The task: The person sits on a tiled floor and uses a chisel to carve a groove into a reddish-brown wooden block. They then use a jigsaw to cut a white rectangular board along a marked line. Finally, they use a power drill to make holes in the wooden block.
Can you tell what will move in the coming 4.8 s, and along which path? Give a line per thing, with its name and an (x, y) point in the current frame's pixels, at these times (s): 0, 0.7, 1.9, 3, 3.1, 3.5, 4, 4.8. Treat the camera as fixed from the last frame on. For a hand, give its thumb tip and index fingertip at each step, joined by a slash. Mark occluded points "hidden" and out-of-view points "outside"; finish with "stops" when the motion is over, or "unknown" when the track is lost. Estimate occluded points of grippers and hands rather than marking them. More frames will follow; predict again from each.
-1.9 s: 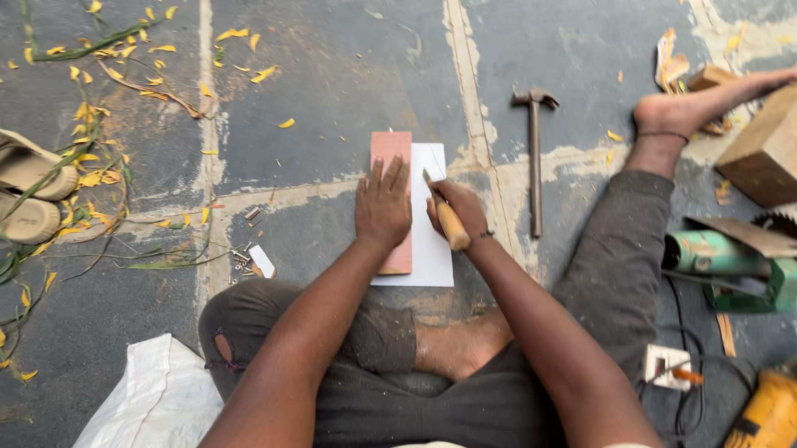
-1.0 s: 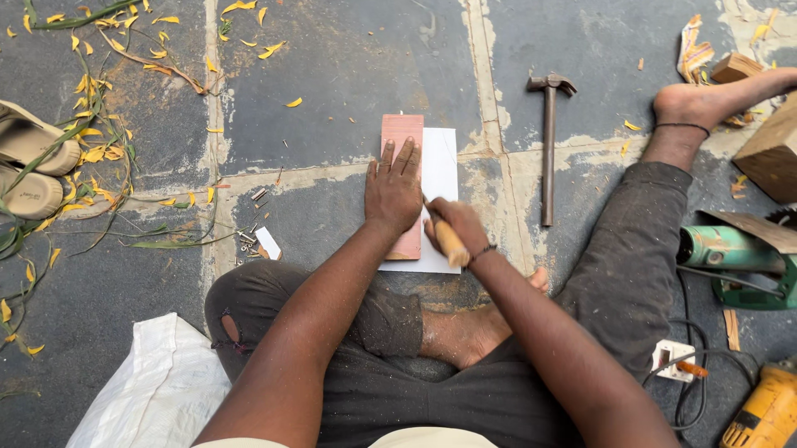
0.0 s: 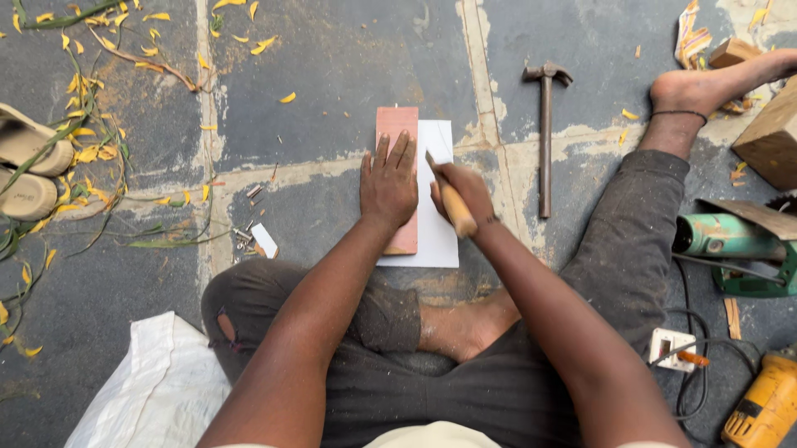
wooden-handled chisel: (450, 197) (440, 164) (443, 290) (462, 248) (460, 211) (441, 158) (451, 185) (448, 223)
right hand: (432, 183)/(436, 171) (419, 153)/(425, 146) (420, 272)/(423, 263) (438, 231)/(442, 226) (440, 198)/(444, 188) (421, 142)/(425, 128) (431, 178)/(434, 169) (425, 205)/(428, 192)

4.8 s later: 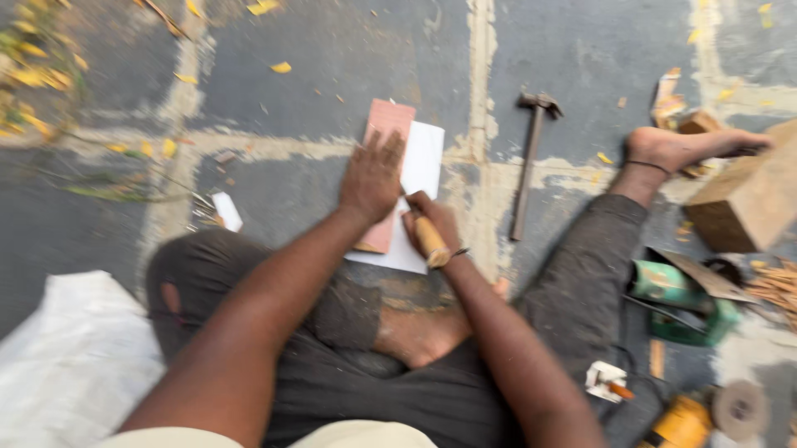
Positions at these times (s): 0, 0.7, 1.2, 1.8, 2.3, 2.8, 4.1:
wooden-handled chisel: (425, 231) (452, 282) (424, 283) (422, 273) (468, 283) (421, 270) (435, 274)
right hand: (405, 210)/(410, 198) (418, 272)/(411, 265) (395, 268)/(384, 269) (390, 259)/(384, 258) (438, 266)/(434, 262) (388, 261)/(386, 256) (408, 264)/(406, 259)

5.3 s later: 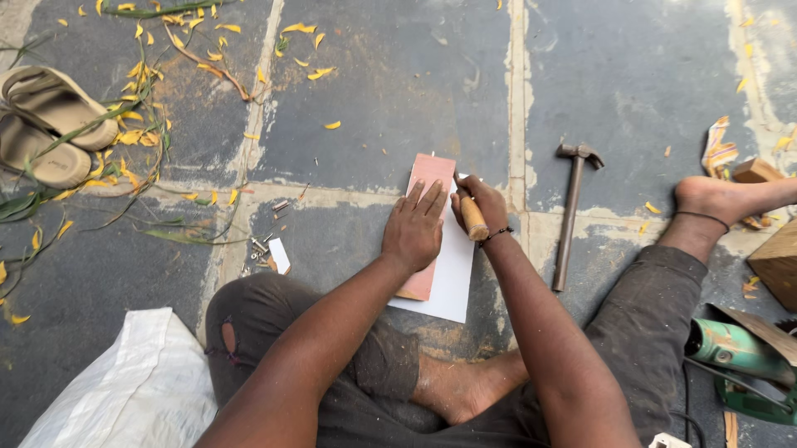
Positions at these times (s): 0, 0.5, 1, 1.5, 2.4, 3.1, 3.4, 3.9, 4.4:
wooden-handled chisel: (468, 209) (470, 280) (469, 352) (459, 355) (466, 324) (455, 322) (464, 324) (543, 329) (573, 303)
left hand: (441, 223)/(442, 188) (441, 227)/(445, 197) (443, 225)/(447, 193) (446, 228)/(449, 195) (445, 223)/(449, 190) (444, 224)/(448, 190) (445, 222)/(449, 190) (446, 222)/(449, 190) (461, 250)/(438, 192)
right hand: (452, 193)/(461, 183) (451, 269)/(459, 259) (447, 337)/(451, 325) (440, 333)/(445, 327) (444, 320)/(437, 313) (428, 313)/(427, 305) (436, 315)/(436, 308) (514, 310)/(511, 306) (558, 294)/(549, 291)

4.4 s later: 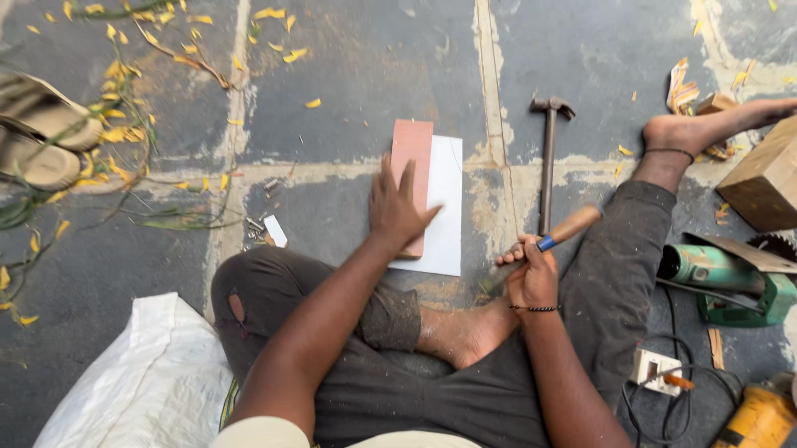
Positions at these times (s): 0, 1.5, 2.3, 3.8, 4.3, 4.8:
wooden-handled chisel: (545, 244) (484, 234) (502, 233) (486, 224) (488, 225) (449, 235)
reddish-brown wooden block: (410, 188) (294, 169) stops
white rectangular board: (435, 205) (431, 208) (433, 135) (419, 179) (415, 174) (394, 157)
left hand: (438, 210)/(409, 157) (407, 236)/(385, 206) (414, 205)/(411, 203) (388, 185)/(410, 193) (395, 187)/(409, 194) (391, 174)/(401, 173)
right hand: (532, 237)/(523, 237) (481, 256)/(482, 249) (491, 247)/(491, 243) (485, 255)/(492, 238) (480, 256)/(485, 243) (451, 261)/(449, 246)

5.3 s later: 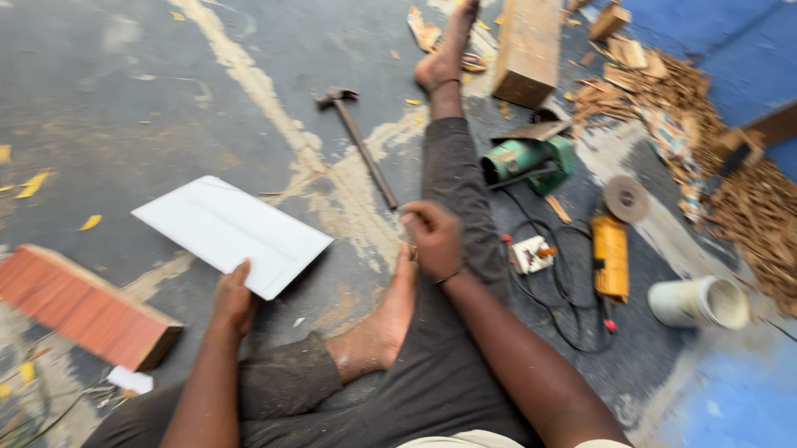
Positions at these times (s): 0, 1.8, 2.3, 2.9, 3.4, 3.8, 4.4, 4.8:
white rectangular board: (233, 234) (257, 237) (248, 226) (248, 217) (250, 215) (246, 222) (248, 244) (247, 240)
orange plug: (547, 253) (537, 249) (541, 248) (547, 242) (552, 237) stops
black plug with cord: hidden hidden hidden hidden (503, 259) (505, 284) (562, 261) (548, 249)
left hand: (245, 259)/(258, 257) (263, 257)/(275, 261) (268, 252)/(257, 254) (266, 245)/(242, 241) (270, 248)/(235, 246) (267, 250)/(251, 253) (269, 269)/(267, 254) (259, 259)/(266, 261)
right hand: (411, 216)/(406, 210) (526, 259)/(540, 254) (531, 248)/(547, 243) (583, 245)/(612, 222) (506, 274)/(497, 263) (502, 289)/(498, 275) (555, 260)/(559, 257) (546, 250)/(550, 248)

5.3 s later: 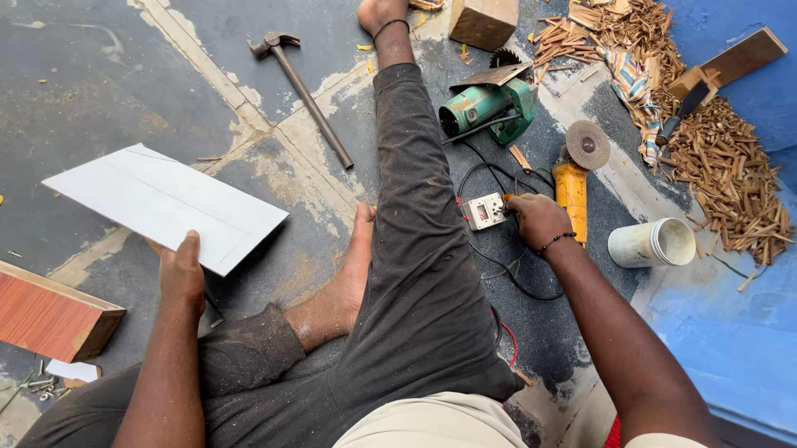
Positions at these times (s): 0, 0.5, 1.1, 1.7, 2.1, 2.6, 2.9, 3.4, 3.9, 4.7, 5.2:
white rectangular board: (166, 207) (164, 207) (170, 196) (194, 201) (200, 212) (170, 220) (159, 224) (150, 186) (123, 174) (136, 169) (141, 168)
green power saw: (489, 106) (489, 106) (489, 106) (489, 106) (489, 106) (495, 98) (463, 55) (250, 167) (186, 231) (219, 282) (208, 289)
white socket box: (486, 210) (486, 210) (492, 204) (502, 202) (498, 209) (498, 209) hidden hidden hidden hidden hidden
left hand: (193, 234)/(182, 235) (192, 233)/(165, 232) (194, 228)/(194, 221) (217, 229)/(229, 227) (208, 243)/(211, 246) (161, 258)/(171, 255) (153, 255)/(168, 253) (141, 226)/(154, 232) (124, 219)/(123, 215) (153, 202)/(141, 210) (159, 201)/(144, 209)
right hand: (521, 209)/(509, 205) (522, 211)/(511, 209) (512, 205)/(513, 207) (517, 206)/(518, 201) (563, 93)/(514, 132) outside outside (288, 100)/(298, 98) (231, 121)/(237, 125) (243, 210)/(254, 206) (227, 159)/(237, 198)

